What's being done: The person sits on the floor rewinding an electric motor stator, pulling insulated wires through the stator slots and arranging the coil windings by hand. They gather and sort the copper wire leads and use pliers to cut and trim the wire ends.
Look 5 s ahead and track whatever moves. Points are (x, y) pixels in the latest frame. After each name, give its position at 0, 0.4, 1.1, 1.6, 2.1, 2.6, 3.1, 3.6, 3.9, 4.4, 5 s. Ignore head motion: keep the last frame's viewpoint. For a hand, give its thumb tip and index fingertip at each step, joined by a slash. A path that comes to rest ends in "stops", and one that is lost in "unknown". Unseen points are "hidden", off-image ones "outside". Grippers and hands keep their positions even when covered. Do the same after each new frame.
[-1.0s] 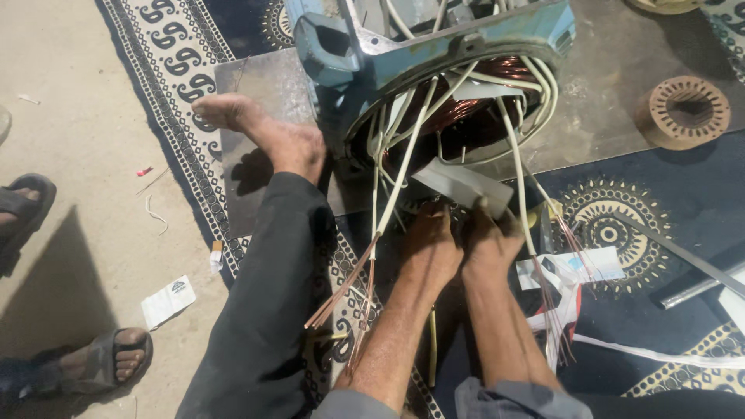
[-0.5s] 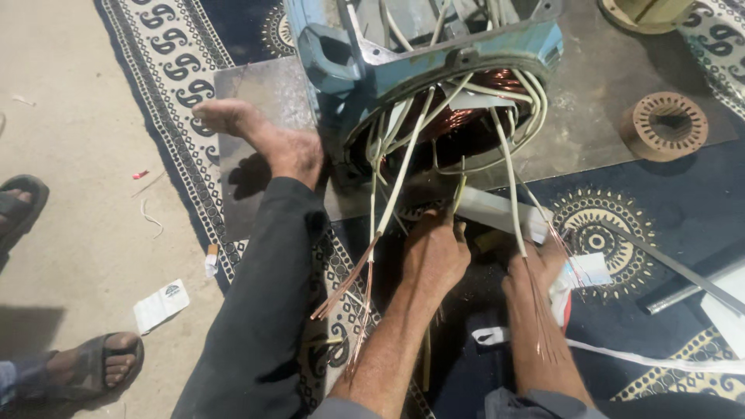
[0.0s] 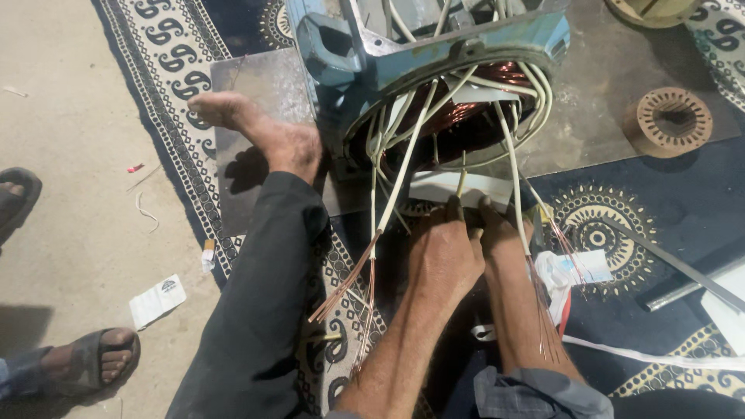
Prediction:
white insulation paper strip: (462, 190) (456, 190) (456, 170) (453, 175) (450, 168) (450, 160) (445, 158) (444, 158) (439, 159) hidden hidden
twisted pair of sleeved copper leads: (458, 209) (424, 245) stops
left hand: (478, 235)/(463, 242) (393, 223)/(394, 227) (415, 180)/(413, 176) (414, 181)/(416, 178) (418, 180)/(415, 173) (414, 181)/(411, 174) (415, 180)/(410, 169) (411, 177)/(413, 165) (408, 174)/(413, 164) (399, 179)/(407, 167) (418, 196)/(417, 177)
right hand: (484, 201)/(484, 201) (478, 199)/(481, 196) (478, 172)/(478, 186) (474, 177)/(472, 183) (481, 166)/(480, 162) (486, 159)/(479, 155) (466, 161)/(469, 150) (462, 162)/(463, 154) (459, 164)/(460, 158) (464, 161)/(460, 154) (483, 153)/(486, 146)

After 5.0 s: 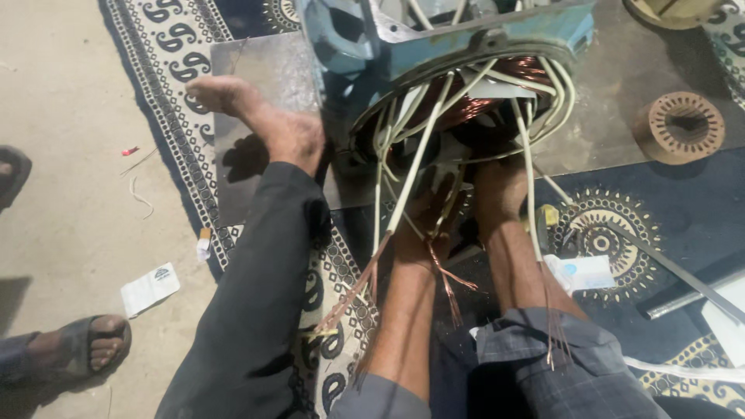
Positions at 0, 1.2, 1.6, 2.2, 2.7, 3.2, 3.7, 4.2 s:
red-handled pliers: (564, 307) (564, 307) (564, 307) (564, 307) (552, 309) (553, 278) (710, 307) outside
white cloth tape: (561, 275) (561, 275) (561, 275) (561, 275) (561, 275) (543, 305) (633, 314) (655, 351)
left hand: (422, 193)/(421, 173) (400, 252)/(409, 247) (393, 277)/(413, 278) (421, 260)/(431, 265) (426, 278)/(424, 286) (431, 280)/(425, 282) (426, 276)/(424, 280) (411, 272)/(420, 287)
right hand: (490, 151)/(493, 144) (457, 298)/(453, 296) (457, 331)/(454, 325) (430, 369)/(436, 358) (577, 300)/(584, 292) (560, 284)/(561, 291) (676, 300)/(690, 292) outside

